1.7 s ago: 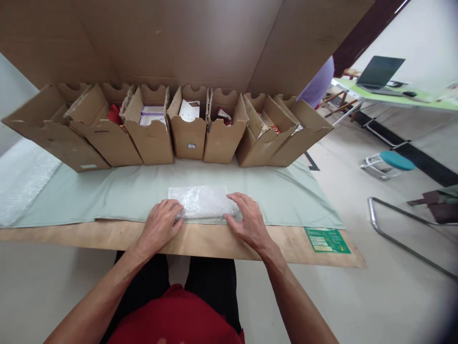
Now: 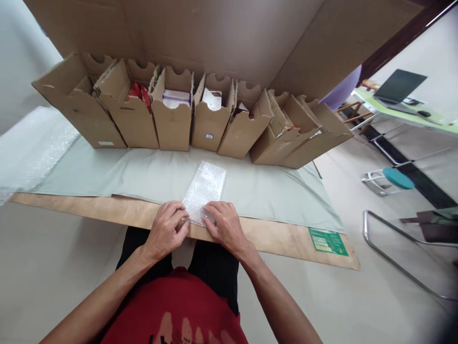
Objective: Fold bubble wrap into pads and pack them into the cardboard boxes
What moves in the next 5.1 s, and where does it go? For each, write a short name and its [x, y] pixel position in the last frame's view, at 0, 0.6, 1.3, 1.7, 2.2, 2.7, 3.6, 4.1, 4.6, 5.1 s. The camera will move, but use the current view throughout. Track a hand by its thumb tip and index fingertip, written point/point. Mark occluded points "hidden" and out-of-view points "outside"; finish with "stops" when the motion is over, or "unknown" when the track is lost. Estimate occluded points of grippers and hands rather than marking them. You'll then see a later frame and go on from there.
left hand: [184, 218]/[189, 216] [184, 218]/[191, 208] [188, 218]/[194, 212] [190, 212]/[195, 211] [193, 202]/[195, 199] [195, 203]/[198, 195] [195, 200]/[199, 197] [199, 195]/[199, 186] [192, 208]/[198, 199] [194, 206]/[198, 201]
right hand: [204, 216]/[203, 210] [207, 218]/[203, 221] [212, 221]/[204, 219] [216, 217]/[211, 213] [217, 209]/[214, 200] [213, 215]/[205, 207] [216, 206]/[214, 199] [216, 206]/[209, 196] [218, 204]/[211, 199] [216, 207]/[213, 196]

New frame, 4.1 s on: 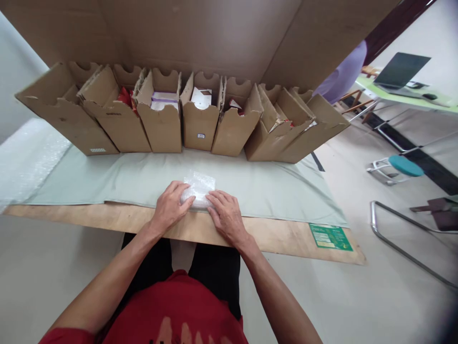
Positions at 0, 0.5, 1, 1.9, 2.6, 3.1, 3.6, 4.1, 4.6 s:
folded bubble wrap pad: [199, 191] [195, 198] [197, 200] [195, 198] [194, 199] [197, 207] [219, 190] [225, 186] [225, 187]
left hand: [191, 196]/[191, 187] [185, 210]/[191, 201] [187, 208]/[190, 202] [187, 195]/[185, 197] [185, 197]/[183, 190] [188, 210]/[192, 196] [195, 187]/[197, 185] [227, 118]/[235, 110] [227, 132]/[236, 129]
right hand: [210, 207]/[203, 197] [211, 205]/[204, 199] [209, 207]/[205, 196] [206, 200]/[203, 190] [201, 207]/[203, 199] [202, 216]/[208, 185] [224, 188]/[228, 185] [230, 185]/[232, 182] [231, 187]/[232, 184]

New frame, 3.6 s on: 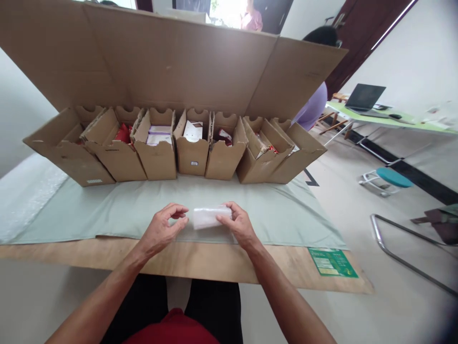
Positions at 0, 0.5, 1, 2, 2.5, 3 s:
folded bubble wrap pad: [212, 218] [218, 212] [218, 214] [354, 270] [362, 215] [277, 216]
cardboard box with dark red packets: [226, 149] [229, 147] [228, 149] [253, 198] [252, 198] [253, 210]
left hand: [187, 217]/[190, 214] [215, 150]/[222, 143] [216, 162]/[224, 158] [279, 237]/[292, 243] [229, 177]/[238, 179] [243, 232]/[248, 237]
right hand: [216, 216]/[220, 212] [223, 212]/[225, 208] [223, 214]/[225, 210] [365, 252]/[358, 245] [379, 228]/[391, 223] [291, 220]/[291, 217]

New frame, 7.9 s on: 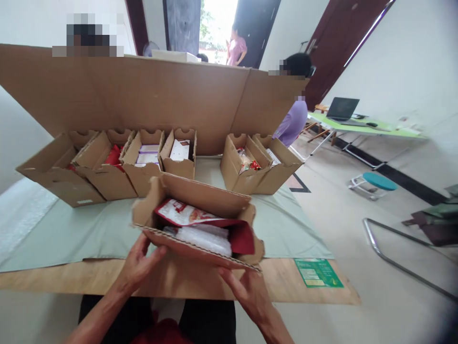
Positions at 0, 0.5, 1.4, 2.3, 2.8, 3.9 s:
cardboard box with dark red packets: [198, 227] [228, 209] [223, 176] [216, 160] stops
cardboard box with white carton: [179, 156] [179, 156] [179, 156] [179, 158] [188, 206] [214, 236]
left hand: [163, 243]/[159, 231] [201, 199]/[200, 188] [199, 204]/[202, 194] [180, 193]/[182, 194] [156, 234]/[156, 222] [172, 251]/[188, 241]

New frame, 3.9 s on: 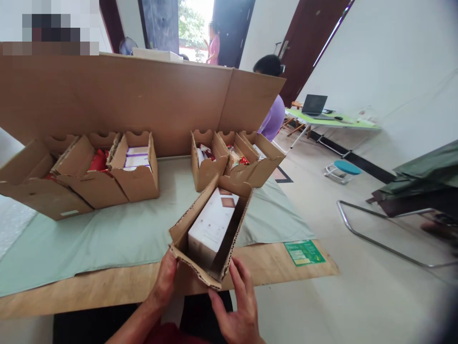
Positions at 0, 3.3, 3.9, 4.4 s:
cardboard box with white carton: [213, 232] [238, 191] stops
long bubble wrap sheet: hidden outside [148, 249] [199, 246]
left hand: [173, 252]/[187, 241] outside [163, 244]/[165, 247] [129, 244]/[126, 236]

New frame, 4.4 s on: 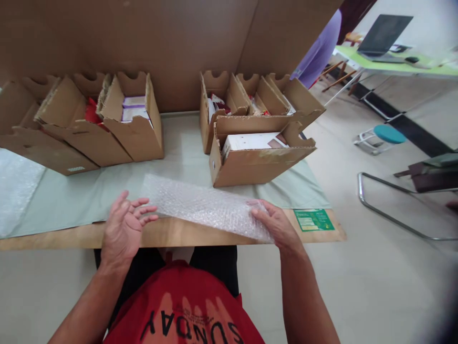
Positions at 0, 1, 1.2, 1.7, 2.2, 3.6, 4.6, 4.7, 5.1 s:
long bubble wrap sheet: [208, 207] [220, 211] [225, 215] [194, 218] [185, 229] [163, 213] [161, 202] [165, 205] [155, 205]
left hand: [136, 202]/[133, 194] [174, 199]/[178, 186] [188, 210]/[194, 196] [131, 231]/[135, 232] [132, 218]/[131, 207] [109, 200]/[109, 187] [147, 195]/[143, 177] [158, 199]/[157, 183] [116, 204]/[109, 190]
right hand: [251, 207]/[247, 204] [270, 208]/[263, 204] [274, 216]/[268, 212] [274, 246]/[267, 246] [252, 224]/[247, 218] [222, 189]/[223, 176] [185, 193]/[184, 179] [176, 194]/[175, 179] [187, 196]/[191, 182]

